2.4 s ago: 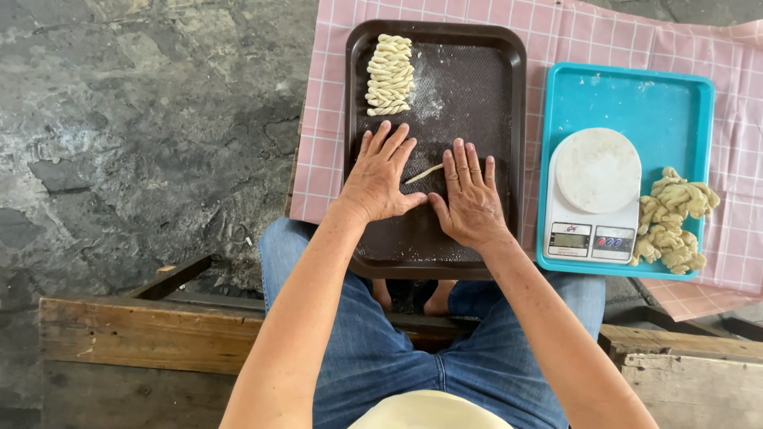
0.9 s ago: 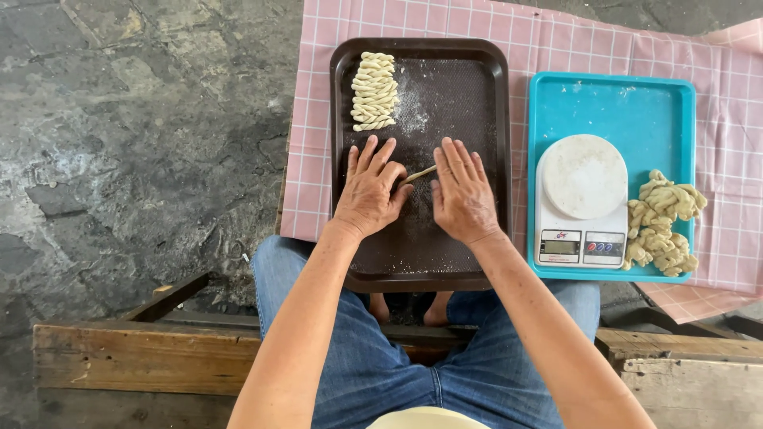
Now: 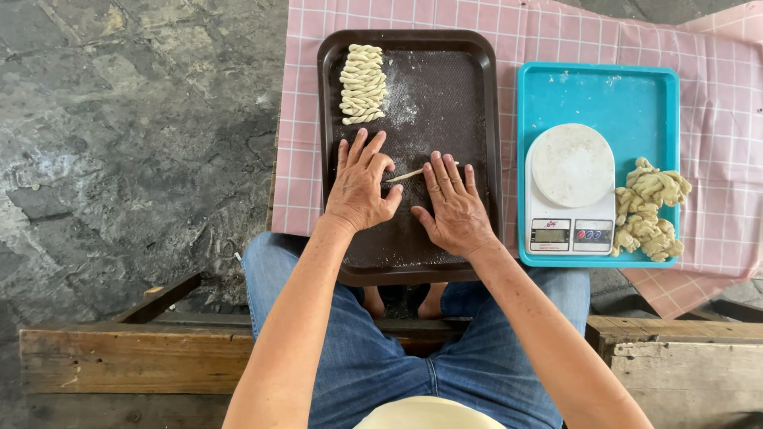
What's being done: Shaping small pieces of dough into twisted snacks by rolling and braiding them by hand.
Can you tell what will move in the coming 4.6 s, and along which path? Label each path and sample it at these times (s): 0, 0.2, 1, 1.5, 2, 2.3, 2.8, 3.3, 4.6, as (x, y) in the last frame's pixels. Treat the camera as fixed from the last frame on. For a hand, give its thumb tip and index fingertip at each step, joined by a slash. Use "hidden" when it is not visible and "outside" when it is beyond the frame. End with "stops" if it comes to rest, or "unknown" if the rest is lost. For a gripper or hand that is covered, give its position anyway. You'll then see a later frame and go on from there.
thin pale dough strand: (409, 175) (411, 178) (411, 183) (418, 188) (425, 195) (422, 197) (417, 204) (419, 218) (391, 177)
left hand: (399, 191)/(388, 173) (401, 191)/(388, 173) (402, 194)/(389, 174) (408, 195)/(390, 174) (410, 194)/(389, 173) (409, 192)/(388, 172) (408, 189)/(389, 172) (409, 190)/(389, 173) (405, 182)/(388, 151)
right hand: (412, 210)/(426, 165) (414, 218)/(427, 172) (408, 209)/(427, 161) (409, 227)/(430, 176) (417, 247)/(436, 198) (423, 237)/(444, 190) (408, 232)/(433, 182) (413, 256)/(437, 208) (400, 167)/(414, 126)

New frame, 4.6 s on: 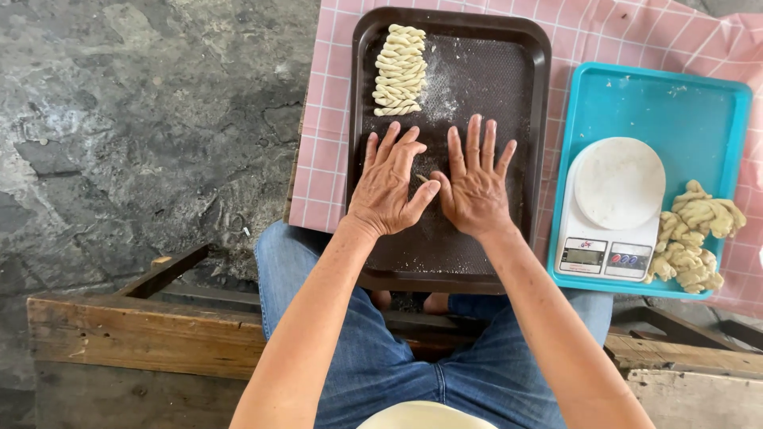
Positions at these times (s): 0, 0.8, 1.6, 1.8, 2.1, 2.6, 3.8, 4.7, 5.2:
thin pale dough strand: (423, 179) (449, 178) (485, 190) (488, 192) (487, 200) (469, 234) (411, 192) (405, 204) (424, 161)
left hand: (439, 188)/(424, 151) (424, 179)/(420, 172) (498, 145)/(498, 106) (497, 157)/(495, 116) (494, 173)/(496, 130) (478, 217)/(479, 176) (498, 194)/(498, 153) (491, 219)/(492, 175) (509, 170)/(508, 123)
right hand: (434, 169)/(453, 125) (483, 140)/(481, 111) (489, 198)/(493, 192) (498, 207)/(498, 196) (503, 211)/(501, 199) stops

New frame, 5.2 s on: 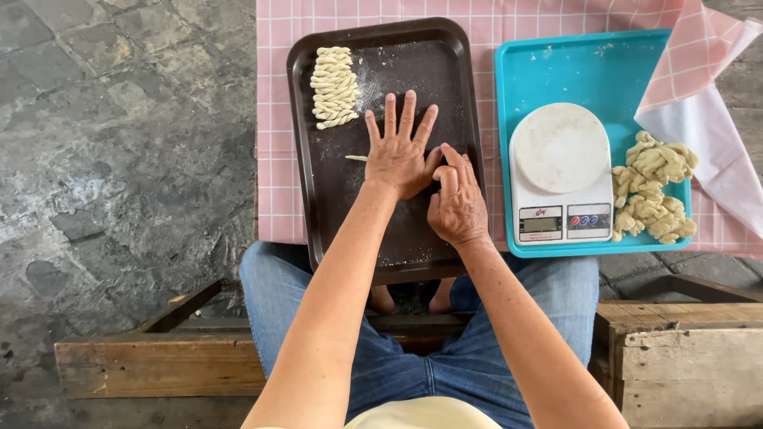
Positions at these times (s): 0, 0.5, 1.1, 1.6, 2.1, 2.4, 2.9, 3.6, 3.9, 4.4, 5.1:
thin pale dough strand: (360, 158) (355, 175) (399, 192) (401, 180) (398, 179) (398, 184) (398, 187) (397, 193) (399, 196) (413, 202) (388, 212)
left hand: (442, 152)/(433, 110) (437, 174)/(428, 132) (390, 183)/(394, 163) (387, 128)/(385, 105) (389, 145)/(388, 106) (393, 146)/(387, 109) (396, 150)/(388, 114) (391, 165)/(384, 128) (391, 171)/(384, 135) (395, 182)/(385, 147) (359, 182)/(359, 164)
right hand: (443, 196)/(437, 181) (443, 194)/(437, 180) (415, 194)/(417, 184) (423, 134)/(429, 107) (405, 139)/(421, 106) (404, 144)/(420, 114) (402, 150)/(414, 136) (399, 162)/(414, 131) (402, 166)/(414, 130) (428, 169)/(420, 136) (401, 164)/(409, 141)

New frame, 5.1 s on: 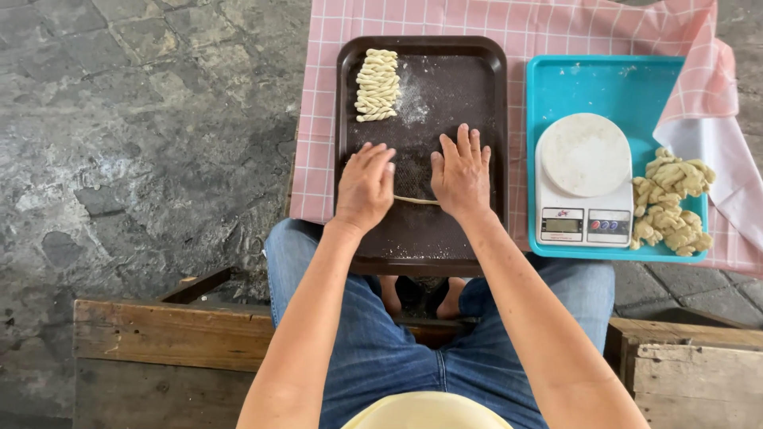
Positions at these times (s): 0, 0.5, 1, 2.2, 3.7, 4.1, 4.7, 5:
thin pale dough strand: (417, 200) (412, 194) (415, 178) (422, 207) (444, 268) stops
left hand: (395, 167)/(395, 152) (406, 166)/(407, 139) (406, 163)/(409, 148) (425, 214)/(422, 202) (433, 268)/(437, 262) (433, 276)/(434, 270) stops
right hand: (435, 156)/(443, 137) (413, 162)/(425, 129) (418, 139)/(428, 113) (428, 217)/(423, 216) (449, 275)/(454, 265) (454, 283)/(453, 275) (461, 277)/(460, 271) (461, 276)/(459, 271)

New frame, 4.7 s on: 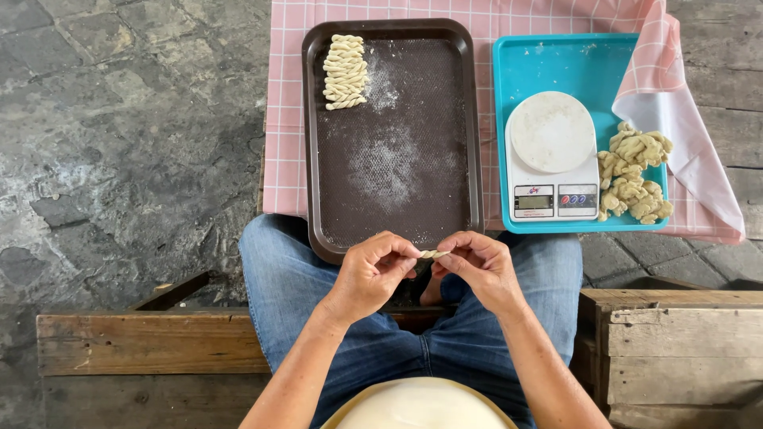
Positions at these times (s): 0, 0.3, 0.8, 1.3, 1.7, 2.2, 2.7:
thin pale dough strand: (432, 254) (429, 255) (426, 257) (420, 264) (426, 259) stops
left hand: (413, 259)/(416, 255) (414, 257)/(415, 251) (406, 254)/(413, 253) (423, 272)/(423, 257) (422, 263)/(423, 254) (417, 261)/(422, 257) (412, 260)/(414, 254)
right hand: (442, 259)/(441, 254) (442, 258)/(440, 253) (441, 264)/(442, 260) (436, 264)/(437, 259) (432, 264)/(430, 260) stops

